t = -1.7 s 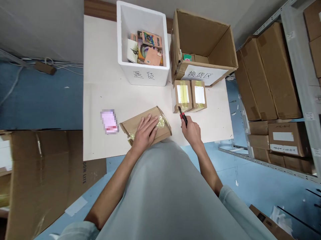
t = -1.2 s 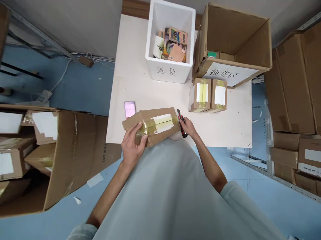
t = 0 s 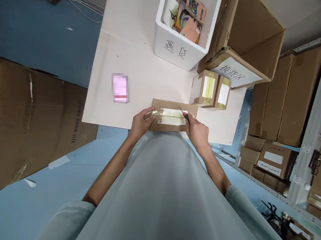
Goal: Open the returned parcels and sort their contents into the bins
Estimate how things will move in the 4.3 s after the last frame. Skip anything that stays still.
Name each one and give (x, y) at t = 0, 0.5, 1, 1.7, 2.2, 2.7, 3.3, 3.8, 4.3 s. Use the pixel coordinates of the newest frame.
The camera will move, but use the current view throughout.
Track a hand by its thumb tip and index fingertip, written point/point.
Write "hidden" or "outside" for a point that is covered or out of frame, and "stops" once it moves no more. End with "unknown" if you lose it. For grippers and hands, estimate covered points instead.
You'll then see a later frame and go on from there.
cardboard parcel box: (174, 116) (172, 115) (173, 115) (172, 115) (157, 113) (177, 112) stops
red and black utility knife: (186, 116) (165, 117) (173, 115) (197, 120) (186, 120) (200, 113) (170, 121) (162, 113) (159, 125)
left hand: (157, 116)/(156, 108) (157, 115)/(156, 108) (157, 115)/(155, 107) (156, 113)/(151, 105) (129, 110)/(129, 102) unknown
right hand: (186, 120)/(186, 115) (171, 120)/(165, 113) (180, 117)/(175, 115) (198, 121)/(195, 120) (187, 118)/(184, 118) (201, 114)/(198, 110) (171, 125)/(170, 113) (164, 120)/(165, 111) (162, 132)/(162, 120)

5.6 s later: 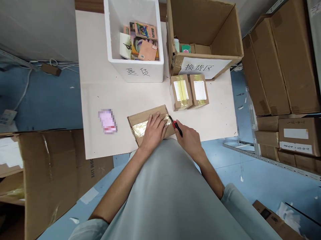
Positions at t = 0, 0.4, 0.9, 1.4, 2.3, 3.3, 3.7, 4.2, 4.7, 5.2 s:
cardboard parcel box: (149, 125) (147, 126) (138, 132) (125, 141) (144, 129) stops
red and black utility knife: (176, 126) (170, 123) (179, 128) (178, 127) hidden (179, 132) stops
left hand: (167, 126)/(169, 122) (166, 125)/(168, 121) (153, 133)/(155, 123) (114, 147)/(114, 136) (141, 138)/(137, 124) (136, 144)/(139, 146) (134, 147)/(139, 150) (139, 154)/(140, 147) (142, 138)/(145, 139) (124, 139)/(125, 132)
right hand: (177, 130)/(177, 121) (174, 129)/(173, 121) (180, 130)/(182, 121) (178, 131)/(180, 125) (165, 133)/(165, 120) (166, 120)/(159, 113) (161, 105)/(168, 110) (163, 108)/(163, 104) (153, 131)/(155, 130) (169, 138)/(169, 127)

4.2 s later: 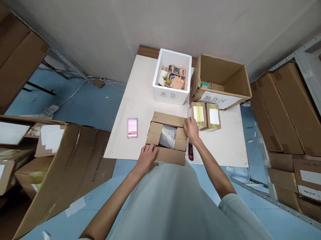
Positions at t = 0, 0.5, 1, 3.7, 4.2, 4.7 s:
dark paperback book: (168, 137) (168, 137) (168, 137) (211, 148) stops
white foam wrapping sheet: (169, 136) (169, 136) (169, 136) (216, 152) stops
left hand: (155, 161)/(158, 154) (162, 145)/(164, 147) (146, 144)/(148, 138) (217, 168)/(222, 162) (165, 135)/(163, 131) (153, 143)/(149, 137)
right hand: (183, 124)/(183, 121) (173, 141)/(174, 141) (183, 152)/(185, 141) unknown

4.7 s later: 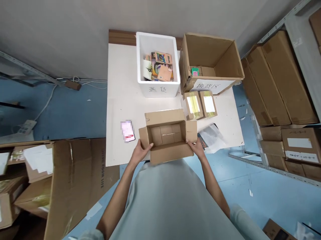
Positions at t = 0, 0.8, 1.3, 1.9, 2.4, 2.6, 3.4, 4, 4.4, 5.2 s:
cardboard parcel box: (168, 136) (146, 111) (145, 108) stops
dark paperback book: (210, 138) (210, 138) (210, 138) (208, 135) (211, 133) (215, 132) (210, 133) (221, 130) (215, 131) (215, 133)
white foam wrapping sheet: (213, 138) (213, 138) (213, 138) (211, 133) (213, 130) (217, 133) (198, 134) (202, 132) (204, 135) (192, 120)
left hand: (153, 143)/(147, 138) (128, 118)/(126, 113) (169, 137)/(172, 134) (204, 135)/(202, 130) (205, 140)/(202, 137) (206, 135)/(202, 131) (192, 134)/(188, 133) (195, 134)/(195, 132) (195, 133)/(196, 132) (185, 133)/(189, 126)
right hand: (186, 140)/(190, 135) (172, 120)/(173, 121) unknown

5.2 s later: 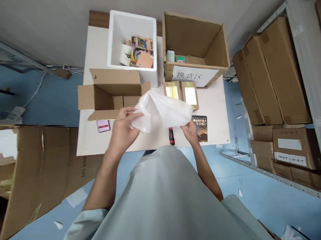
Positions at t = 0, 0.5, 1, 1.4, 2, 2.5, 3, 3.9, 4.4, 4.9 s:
dark paperback book: (200, 129) (200, 129) (200, 129) (200, 129) (198, 128) (196, 126) (199, 121) (153, 104) (163, 111) (157, 117)
white foam wrapping sheet: (160, 111) (127, 111) (113, 91) (122, 95) (125, 97) stops
left hand: (140, 124)/(146, 116) (121, 122)/(112, 95) (99, 95)/(104, 89) (111, 104)/(116, 98) (176, 131)/(178, 129) (182, 128)/(183, 124) (185, 128)/(185, 110) (145, 114)/(148, 111) (146, 117)/(143, 103) (143, 122)/(149, 117)
right hand: (178, 123)/(179, 116) (132, 117)/(128, 113) (112, 95)/(111, 84) (133, 105)/(130, 100) (196, 135)/(205, 133) (200, 135)/(203, 134) (211, 121)/(210, 122) (160, 116)/(160, 106) (166, 111)/(167, 110) (165, 114)/(165, 109)

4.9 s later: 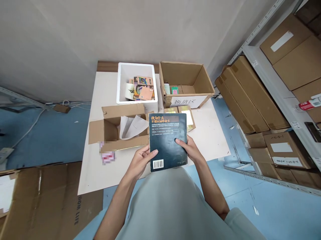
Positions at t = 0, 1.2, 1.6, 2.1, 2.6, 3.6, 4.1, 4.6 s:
dark paperback book: (168, 141) (173, 141) (174, 152) (172, 139) (172, 150) (166, 153) (130, 78) (126, 90)
left hand: (160, 149)/(161, 143) (166, 147)/(161, 140) (160, 149)/(157, 147) (157, 148)/(148, 149) (157, 150)/(155, 145) (151, 161)/(150, 147) (101, 91)/(102, 82) (132, 136)/(134, 130)
right hand: (176, 138)/(173, 134) (187, 139)/(183, 140) (188, 145)/(183, 141) (190, 142)/(187, 133) (189, 148)/(186, 143) (175, 154)/(174, 141) (145, 90)/(150, 86) (135, 135)/(134, 127)

